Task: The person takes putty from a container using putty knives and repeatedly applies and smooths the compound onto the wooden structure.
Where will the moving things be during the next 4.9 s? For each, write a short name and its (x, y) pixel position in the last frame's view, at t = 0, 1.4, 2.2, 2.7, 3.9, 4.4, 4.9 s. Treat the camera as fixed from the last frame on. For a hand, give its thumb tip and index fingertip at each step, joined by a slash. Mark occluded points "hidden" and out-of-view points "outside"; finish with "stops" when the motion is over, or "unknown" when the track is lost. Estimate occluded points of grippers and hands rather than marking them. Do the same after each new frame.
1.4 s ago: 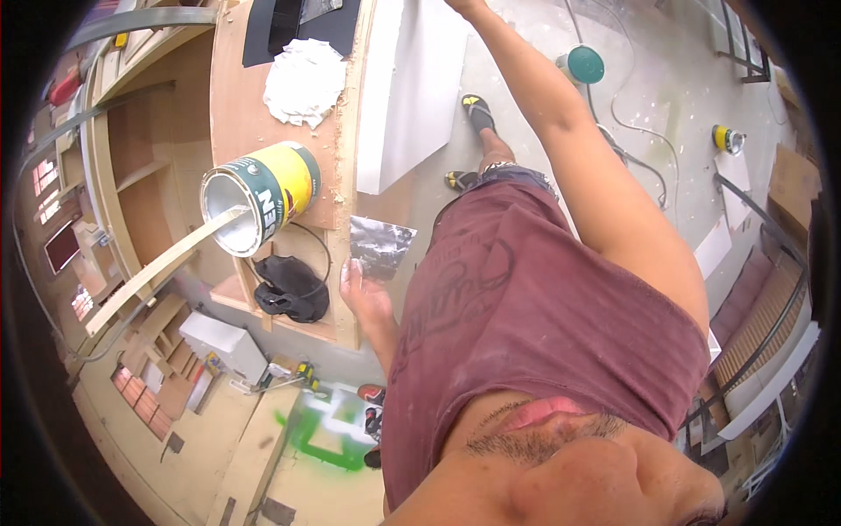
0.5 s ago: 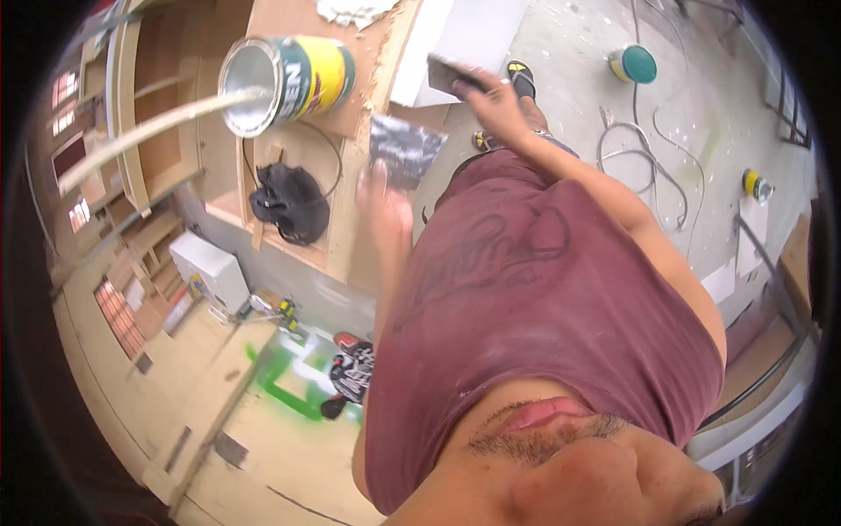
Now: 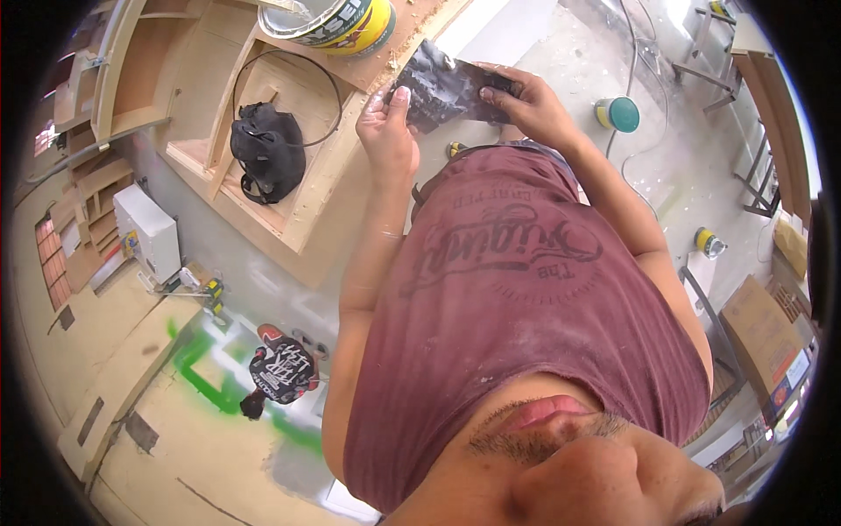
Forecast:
putty-smeared metal scraper blade: (484, 95) hidden hidden (483, 20) hidden (441, 56) (438, 51)
putty-smeared metal scraper blade: (432, 87) (439, 131) (431, 131) (439, 133) (434, 131) (438, 123) (434, 118)
left hand: (404, 90)/(398, 80) (430, 107)/(445, 92) (436, 96)/(455, 87) (433, 103)/(450, 91) (431, 100)/(451, 92) (431, 96)/(449, 84) (428, 91)/(448, 81)
right hand: (484, 94)/(471, 75) (508, 8)/(506, 7) outside (497, 21)/(488, 14) outside (457, 61)/(449, 55) (448, 65)/(448, 59)

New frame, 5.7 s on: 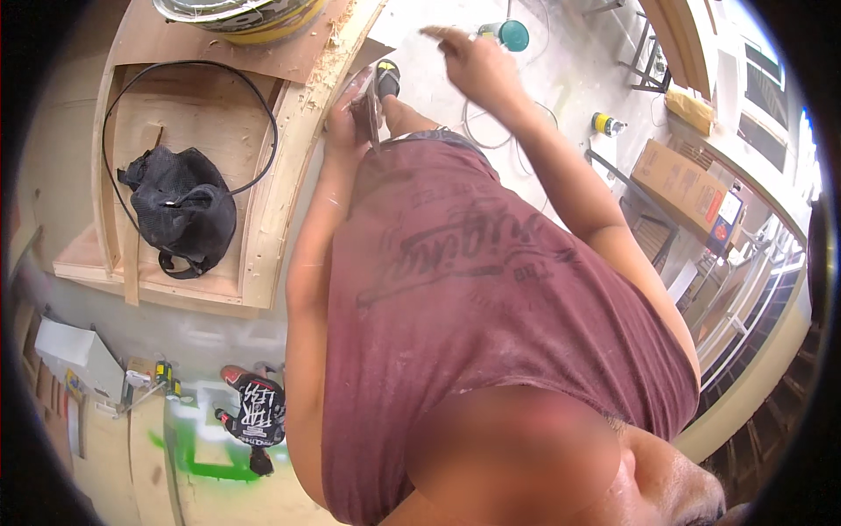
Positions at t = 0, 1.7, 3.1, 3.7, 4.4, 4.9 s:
putty-smeared metal scraper blade: (436, 33) outside hidden outside outside (475, 0)
putty-smeared metal scraper blade: (368, 109) (348, 126) (369, 111) (372, 104) (365, 99) (338, 136)
left hand: (361, 81)/(376, 67) (323, 107)/(336, 99) (354, 78)/(365, 75) (363, 66)/(379, 65) (360, 70)/(372, 64) (330, 101)/(349, 88)
right hand: (442, 52)/(424, 32) outside outside outside outside outside

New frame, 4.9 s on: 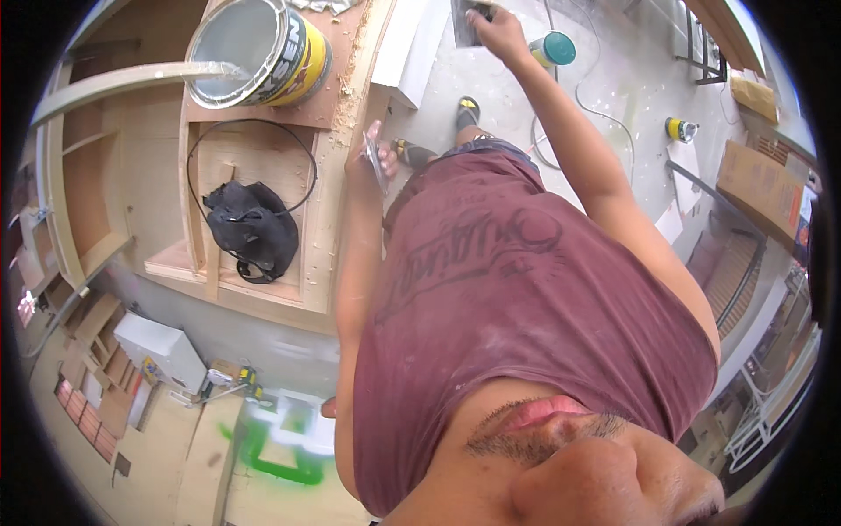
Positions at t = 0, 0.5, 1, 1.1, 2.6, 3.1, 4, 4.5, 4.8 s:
putty-smeared metal scraper blade: (469, 22) outside (411, 93) (431, 50) (510, 133) (451, 85) hidden hidden hidden
putty-smeared metal scraper blade: (376, 163) (363, 218) (399, 199) (400, 197) (450, 177) (401, 224) (395, 232) stops
left hand: (362, 135)/(382, 122) (352, 183)/(369, 167) (389, 171)/(405, 157) (388, 172)/(404, 160) (434, 174)/(426, 170) (381, 231)/(379, 226) stops
right hand: (473, 15)/(470, 6) outside (423, 91)/(410, 79) (438, 60)/(429, 44) (516, 133)/(512, 115) (440, 85)/(428, 78) (416, 68)/(412, 63) (422, 72)/(415, 67) (435, 71)/(434, 68)

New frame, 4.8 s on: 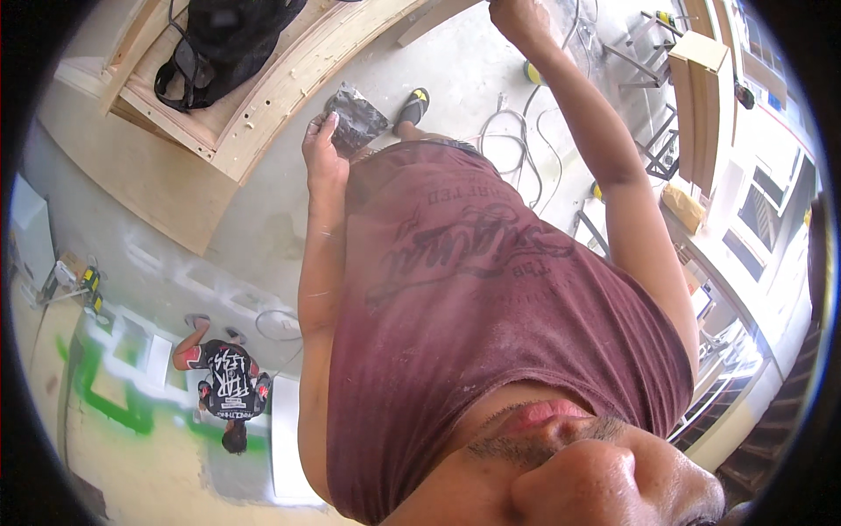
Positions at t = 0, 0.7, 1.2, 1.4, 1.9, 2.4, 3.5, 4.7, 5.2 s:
putty-smeared metal scraper blade: hidden (492, 67) (512, 137) (553, 139) (627, 224) (630, 224) (607, 212) (584, 144) (515, 165)
putty-smeared metal scraper blade: (355, 118) (439, 63) (480, 90) (501, 79) (609, 180) (637, 204) (598, 192) (554, 175) (499, 148)
left hand: (333, 115)/(332, 111) (422, 56)/(418, 47) (472, 74)/(471, 57) (503, 73)/(506, 57) (613, 168)/(612, 159) (646, 198)/(647, 187) (601, 202)/(604, 186) (562, 169)/(555, 160) (506, 117)/(513, 130)
right hand: (500, 2)/(496, 0) (497, 76)/(495, 61) (524, 136)/(526, 118) (560, 149)/(564, 138) (635, 243)/(636, 209) (627, 231)/(625, 215) (619, 210)/(619, 194) (588, 156)/(576, 152) (525, 169)/(521, 167)

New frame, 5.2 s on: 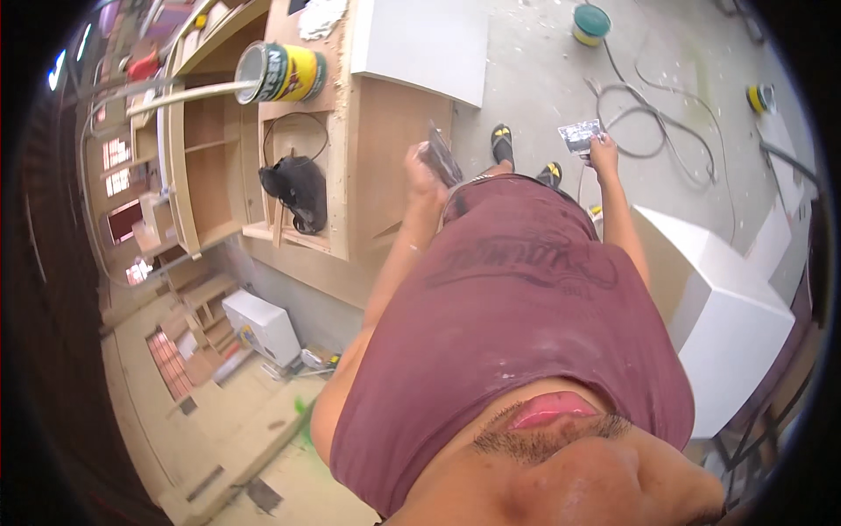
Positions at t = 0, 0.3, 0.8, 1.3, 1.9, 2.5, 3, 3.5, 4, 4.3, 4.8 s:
putty-smeared metal scraper blade: (581, 137) (505, 92) (363, 118) (362, 68) outside (356, 16) outside outside outside outside outside
putty-smeared metal scraper blade: (442, 156) (467, 159) (389, 161) (363, 142) (365, 134) (358, 45) outside outside outside outside outside
left hand: (421, 137)/(433, 138) (463, 105)/(473, 105) (358, 128)/(368, 121) (337, 116)/(351, 112) (340, 115)/(352, 111) (339, 68)/(349, 61) (320, 6)/(322, 5) outside outside outside (245, 52)/(254, 47)
right hand: (589, 133)/(592, 133) (524, 96)/(524, 86) (399, 71)/(398, 69) (369, 62)/(372, 57) outside (358, 2)/(358, 12) outside outside outside outside outside

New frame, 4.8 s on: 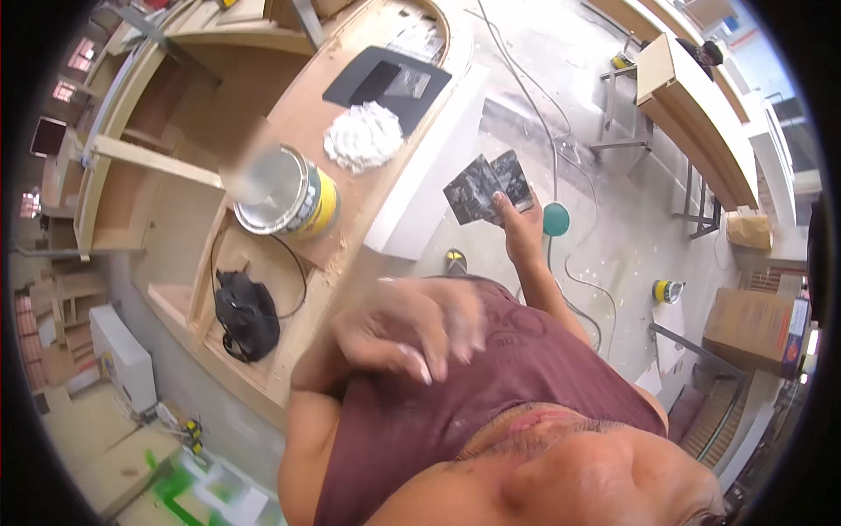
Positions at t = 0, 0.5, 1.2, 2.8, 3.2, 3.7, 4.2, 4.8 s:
putty-smeared metal scraper blade: (509, 181) (566, 167) (481, 159) (463, 111) (455, 138) (442, 180) (424, 177) (493, 121)
putty-smeared metal scraper blade: (473, 192) (538, 176) (457, 184) (365, 267) (362, 268) (373, 250) (362, 278) (350, 254)
left hand: (429, 371)/(437, 362) (375, 280)/(380, 276) (390, 266)/(389, 262) (350, 276)/(348, 274) (350, 279)/(344, 276) (358, 259)/(354, 257) (346, 292)/(342, 289) (337, 270)/(333, 265)
right hand: (497, 195)/(504, 181) (551, 175)/(564, 157) (483, 164)/(482, 151) (470, 103)/(468, 96) (472, 103)/(470, 100) (443, 182)/(437, 170) (426, 189)/(423, 176) (495, 127)/(498, 111)

